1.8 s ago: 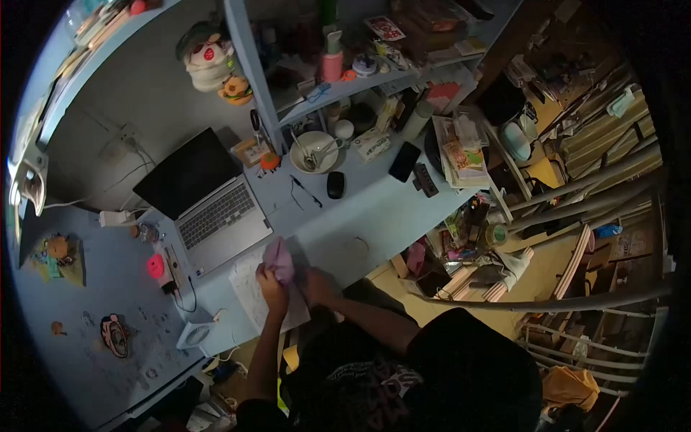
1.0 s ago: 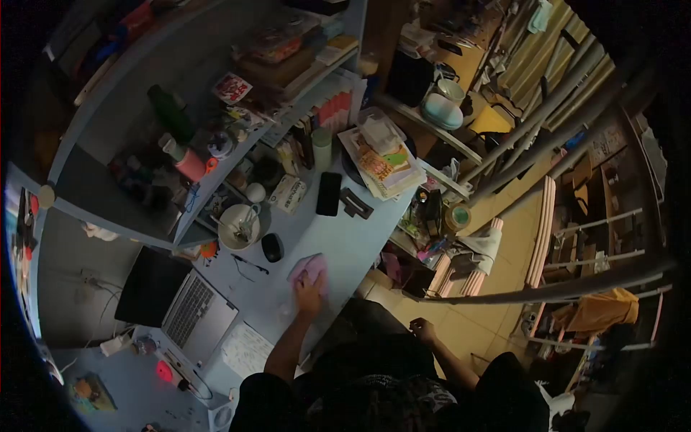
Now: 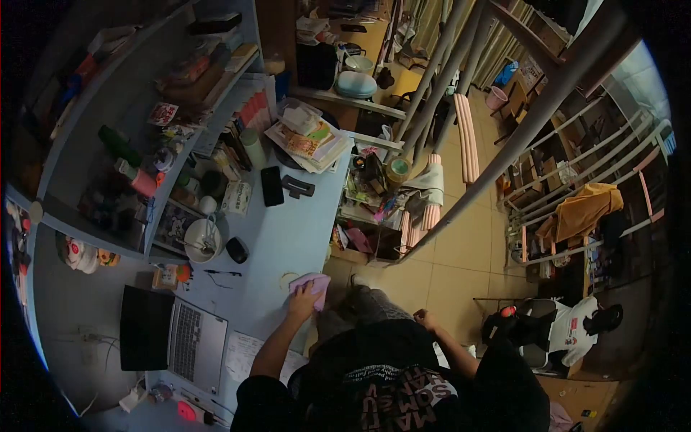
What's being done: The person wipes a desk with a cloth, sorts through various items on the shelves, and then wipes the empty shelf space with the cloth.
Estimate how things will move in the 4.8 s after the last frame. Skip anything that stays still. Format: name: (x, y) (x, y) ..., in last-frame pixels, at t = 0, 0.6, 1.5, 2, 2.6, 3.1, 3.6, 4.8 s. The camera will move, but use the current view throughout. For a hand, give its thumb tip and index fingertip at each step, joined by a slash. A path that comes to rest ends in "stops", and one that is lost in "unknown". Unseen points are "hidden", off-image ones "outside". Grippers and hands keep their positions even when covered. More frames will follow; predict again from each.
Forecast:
purple cloth: (311, 288) (321, 251) (324, 218) (264, 301) (274, 299) (272, 261) (278, 245) (284, 247)
left hand: (313, 307)/(322, 292) (329, 267)/(331, 252) (337, 228)/(336, 225) (289, 306)/(274, 290) (290, 312)/(285, 294) (302, 283)/(291, 263) (227, 265)/(217, 256) (135, 170)/(106, 163)
right hand: (413, 316)/(414, 315) (423, 276)/(422, 274) (425, 276)/(420, 270) (390, 289)/(390, 285) (368, 297)/(366, 289) (281, 258)/(280, 257) (286, 251)/(288, 249) (171, 171)/(160, 156)

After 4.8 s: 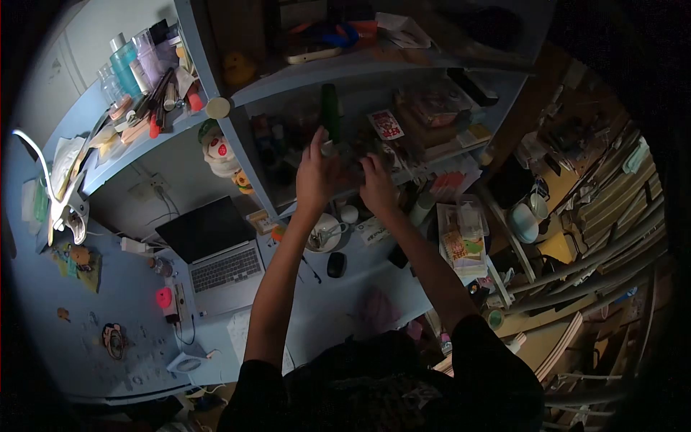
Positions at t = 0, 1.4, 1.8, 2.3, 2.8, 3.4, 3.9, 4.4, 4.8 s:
pink holder with small tubes: (329, 165) (295, 317) (294, 307) stops
blue and white figurine: (364, 164) (316, 317) (314, 310) stops
small blue wire clip: (314, 192) (314, 192) (314, 192) (314, 192) (314, 192) (314, 192) (314, 192) (314, 199) (310, 295)
left hand: (337, 160)/(319, 129) (295, 319)/(286, 314) (295, 311)/(286, 301) (296, 312)/(279, 293) (297, 300)/(281, 281) (302, 297)/(311, 288) (295, 334)/(296, 342) (300, 337)/(296, 340) (300, 335)/(295, 338)
right hand: (359, 180)/(361, 161) (317, 316)/(314, 310) (317, 312)/(315, 307) (313, 308)/(310, 300) (318, 185)/(324, 175) (310, 298)/(305, 287) (323, 207)/(325, 195) (318, 199)/(322, 192) (309, 299)/(310, 296)

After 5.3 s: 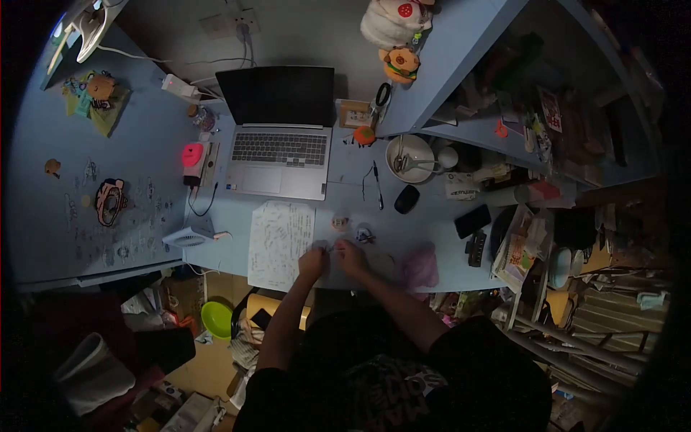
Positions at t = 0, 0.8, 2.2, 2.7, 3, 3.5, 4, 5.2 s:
left hand: (327, 255)/(322, 255) (410, 261)/(409, 257) (410, 272)/(409, 266) (414, 269)/(411, 264) (416, 269)/(416, 263) (410, 270)/(409, 264) (426, 174)/(439, 177) (412, 188)/(428, 187)
right hand: (337, 252)/(339, 247) (457, 113)/(470, 106) (467, 118)/(481, 104) (448, 138)/(452, 114) (434, 127)/(438, 105) (446, 126)/(438, 107) (454, 126)/(440, 112) (432, 214)/(428, 198)

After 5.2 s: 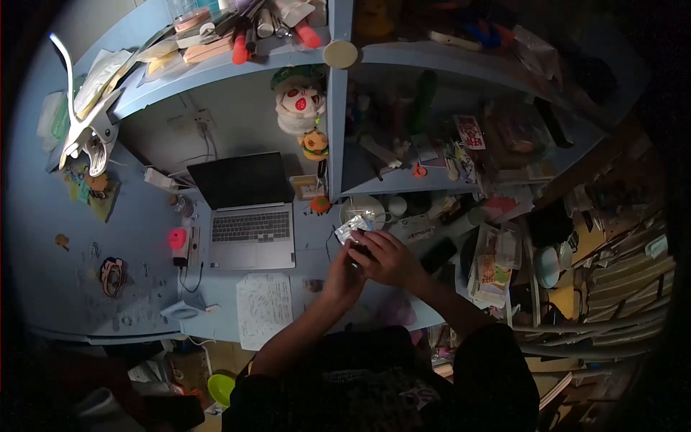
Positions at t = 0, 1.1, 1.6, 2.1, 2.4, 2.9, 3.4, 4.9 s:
silver blister pack: (352, 229) (279, 309) (272, 308) (268, 309) (270, 309) (273, 307) stops
small black bottle: (362, 249) (305, 316) (293, 307) (292, 300) stops
small white tube: (380, 151) (380, 151) (380, 151) (380, 151) (380, 151) (380, 151) (380, 151) (252, 309)
left hand: (344, 242)/(359, 238) (279, 313)/(277, 315) (273, 318)/(260, 313) (268, 323)/(257, 310) (267, 326)/(258, 313) (294, 306)/(295, 297) (309, 312)/(309, 301) (258, 316)/(245, 308)
right hand: (362, 259)/(349, 248) (299, 321)/(297, 310) (295, 312)/(287, 301) (298, 309)/(292, 295) (327, 317)/(323, 312) (379, 171)/(386, 158) (389, 171)/(391, 162) (305, 319)/(295, 305)

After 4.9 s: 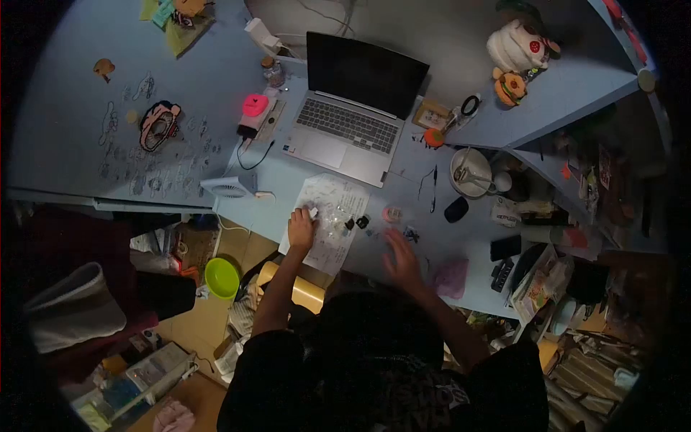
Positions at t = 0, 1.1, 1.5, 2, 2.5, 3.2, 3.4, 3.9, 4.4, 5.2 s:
thin dark pencil: hidden hidden hidden hidden hidden (544, 148) (549, 167) (421, 274) (373, 265) hidden
left hand: (316, 224)/(306, 209) (334, 226)/(329, 207) (415, 273)/(428, 260) (302, 227)/(301, 224) (307, 223)/(306, 217) (357, 236)/(359, 229) (381, 245)/(386, 241) (406, 276)/(410, 268) (368, 268)/(367, 267) (353, 252)/(353, 251)
right hand: (387, 254)/(386, 235) (548, 135)/(550, 136) (456, 267)/(460, 261) (391, 273)/(389, 258) (428, 275)/(428, 264) (541, 175)/(547, 161) (550, 185)/(556, 176) (433, 274)/(434, 271) (395, 278)/(391, 270) (483, 259)/(492, 246)

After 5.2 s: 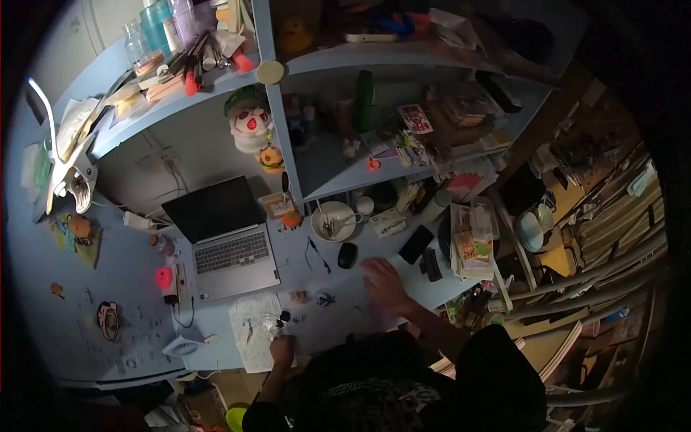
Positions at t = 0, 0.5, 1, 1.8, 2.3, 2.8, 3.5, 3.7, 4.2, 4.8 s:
purple cloth: (383, 315) (383, 315) (383, 315) (383, 315) (383, 315) (383, 315) (380, 305) (380, 295) (297, 309) (316, 303)
clear plastic cup: (341, 114) (341, 114) (341, 110) (377, 166) (346, 296) (264, 324) (254, 302) (267, 305) hidden hidden
left hand: (292, 341)/(293, 340) (295, 342)/(294, 341) (298, 329)/(295, 320) (413, 423)/outside (358, 328)/(322, 280) (279, 331)/(247, 319) (268, 307)/(236, 296) (282, 314)/(246, 296) (332, 322)/(310, 293) (334, 318)/(304, 290)
right hand: (366, 280)/(363, 267) (337, 113)/(347, 98) (323, 111)/(338, 95) (385, 193)/(413, 165) (358, 319)/(354, 294) (318, 327)/(308, 305) (380, 309)/(383, 293) (383, 305)/(383, 292) (319, 307)/(301, 296) (340, 308)/(320, 300)

